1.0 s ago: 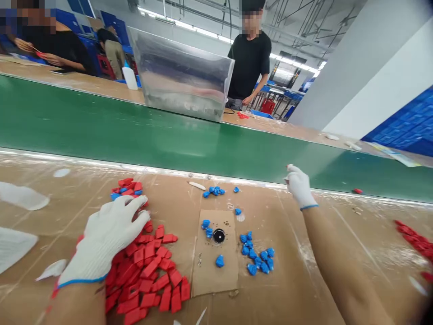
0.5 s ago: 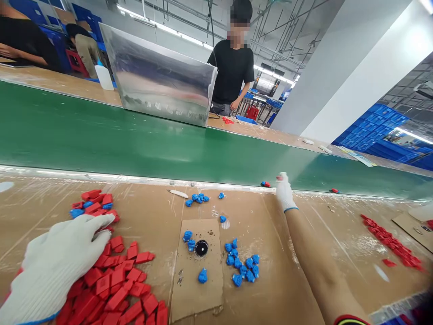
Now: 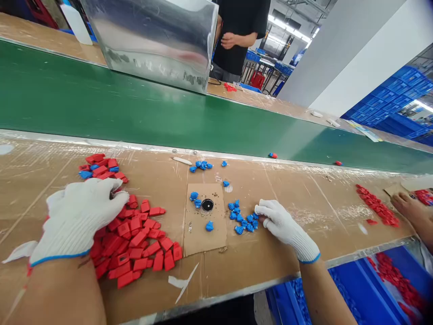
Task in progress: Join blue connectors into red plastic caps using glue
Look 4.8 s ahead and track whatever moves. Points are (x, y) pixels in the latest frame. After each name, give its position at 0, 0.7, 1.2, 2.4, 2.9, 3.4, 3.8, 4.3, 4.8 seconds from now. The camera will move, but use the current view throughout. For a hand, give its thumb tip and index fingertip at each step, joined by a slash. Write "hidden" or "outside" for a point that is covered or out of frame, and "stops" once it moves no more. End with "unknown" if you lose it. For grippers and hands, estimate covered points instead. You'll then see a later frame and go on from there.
red plastic cap: hidden (149, 180) hidden (158, 170) (161, 161) (161, 163) (159, 163) (199, 190) (200, 204)
blue connector: hidden (276, 198) (208, 210) (219, 200) (218, 200) (221, 199) (220, 199) (233, 183) (214, 196)
left hand: (129, 191)/(123, 192) (150, 189)/(136, 188) (190, 223)/(201, 217) (156, 174)/(144, 175) (141, 164)/(149, 165) (141, 165)/(150, 161) (149, 163)/(146, 181) (186, 192)/(189, 190) (191, 204)/(197, 214)
right hand: (266, 218)/(257, 218) (275, 199)/(264, 197) (191, 217)/(177, 218) (220, 200)/(209, 205) (216, 201)/(208, 207) (220, 199)/(208, 204) (220, 199)/(210, 206) (220, 186)/(216, 184) (204, 198)/(207, 199)

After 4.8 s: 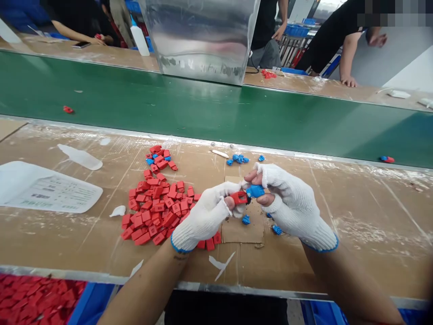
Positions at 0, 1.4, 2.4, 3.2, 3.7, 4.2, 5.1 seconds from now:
red plastic cap: (239, 197) (285, 223) (281, 132) (336, 155) stops
blue connector: (254, 191) (267, 226) (289, 137) (305, 148) (305, 148) (305, 148) hidden
left hand: (239, 196)/(241, 206) (256, 231)/(257, 238) (213, 177)/(211, 167) (158, 175)/(163, 166) (163, 190)/(169, 184) (172, 181)/(175, 180) unknown
right hand: (252, 192)/(254, 193) (300, 202)/(229, 215) (280, 141)/(275, 143) (305, 181)/(302, 173) (303, 184)/(299, 177) (302, 185)/(297, 178) (283, 210)/(278, 215)

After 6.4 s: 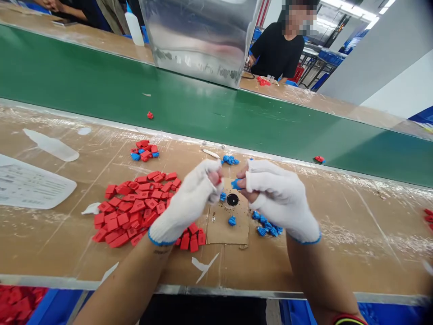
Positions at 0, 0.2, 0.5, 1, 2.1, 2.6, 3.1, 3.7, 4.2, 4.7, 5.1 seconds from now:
red plastic cap: (215, 178) (187, 161) (190, 157) (183, 155) (193, 158) (221, 183) (224, 185) (230, 204) (254, 174) (270, 154) (279, 143)
blue connector: (236, 184) (239, 195) (233, 197) (232, 198) hidden (243, 178) (233, 184) (241, 206) (264, 176) (280, 157) (289, 145)
left hand: (220, 168)/(217, 179) (191, 149)/(193, 156) (190, 149)/(193, 148) (184, 143)/(187, 159) (198, 151)/(197, 157) (231, 191)/(220, 180) (227, 180)/(226, 185) (246, 204)/(234, 216) unknown
right hand: (244, 188)/(241, 198) (252, 196)/(242, 198) (245, 198)/(240, 199) (243, 198)/(238, 200) unknown

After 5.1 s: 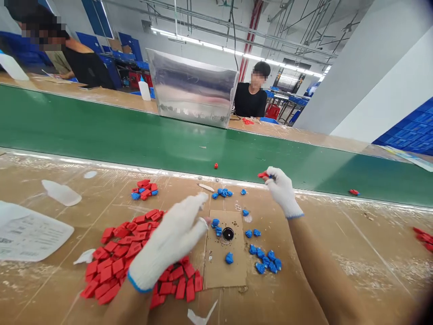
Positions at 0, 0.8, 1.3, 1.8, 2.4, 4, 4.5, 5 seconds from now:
red plastic cap: (262, 175) (323, 192) stops
blue connector: (271, 177) (327, 195) stops
red plastic cap: hidden hidden (173, 199) (172, 210) (170, 207) hidden hidden (244, 176)
blue connector: hidden (247, 234) (226, 231) (218, 233) (221, 229) (228, 249) (244, 203) (252, 178)
left hand: (201, 217)/(206, 200) (170, 214)/(178, 209) (179, 199)/(182, 189) (192, 202)/(190, 194) (192, 201)/(193, 196) (224, 229)/(223, 254) unknown
right hand: (262, 177)/(259, 181) (260, 238)/(256, 242) (241, 228)/(234, 235) (238, 231)/(229, 238) (239, 226)/(233, 231) (232, 264)/(226, 246) (207, 260)/(212, 246) (246, 182)/(244, 185)

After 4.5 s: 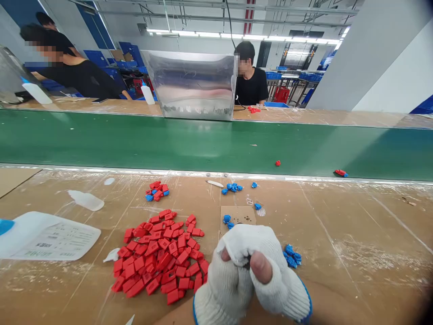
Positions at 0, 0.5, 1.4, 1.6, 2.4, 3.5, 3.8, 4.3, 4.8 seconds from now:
red plastic cap: hidden (253, 169) (330, 180) stops
blue connector: (254, 200) (262, 170) (335, 182) stops
red plastic cap: hidden hidden hidden hidden (215, 205) (224, 213) (226, 217) (223, 228) hidden
blue connector: hidden hidden hidden hidden (243, 228) (247, 205) (235, 216) (229, 230) hidden
right hand: (216, 263)/(223, 246) (257, 175)/(254, 178) (276, 248)/(273, 248) (282, 252)/(276, 254) (256, 230)/(241, 233) (244, 212)/(255, 201) (238, 219)/(247, 221) (236, 232)/(246, 249) (263, 229)/(247, 259)

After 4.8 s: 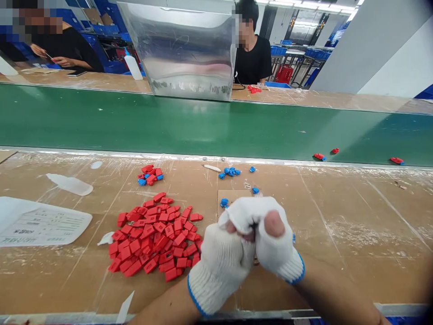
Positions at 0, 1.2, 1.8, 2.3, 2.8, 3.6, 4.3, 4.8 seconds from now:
red plastic cap: hidden (203, 211) (212, 198) (202, 191) (191, 185) (198, 183) (222, 200) (226, 205)
blue connector: hidden hidden (255, 201) (226, 210) (239, 212) (240, 210) (236, 198) (234, 201)
left hand: (256, 232)/(256, 242) (198, 209)/(202, 213) (222, 198)/(219, 194) (228, 202)/(224, 216) (201, 188)/(193, 177) (204, 179)/(199, 173) (219, 194)/(221, 200) (224, 197)/(230, 214)
right hand: (269, 215)/(247, 244) (285, 207)/(286, 208) (259, 199)/(259, 208) (223, 219)/(225, 220) (248, 209)/(247, 216) (254, 209)/(252, 216) (238, 201)/(238, 200) (242, 203)/(243, 216)

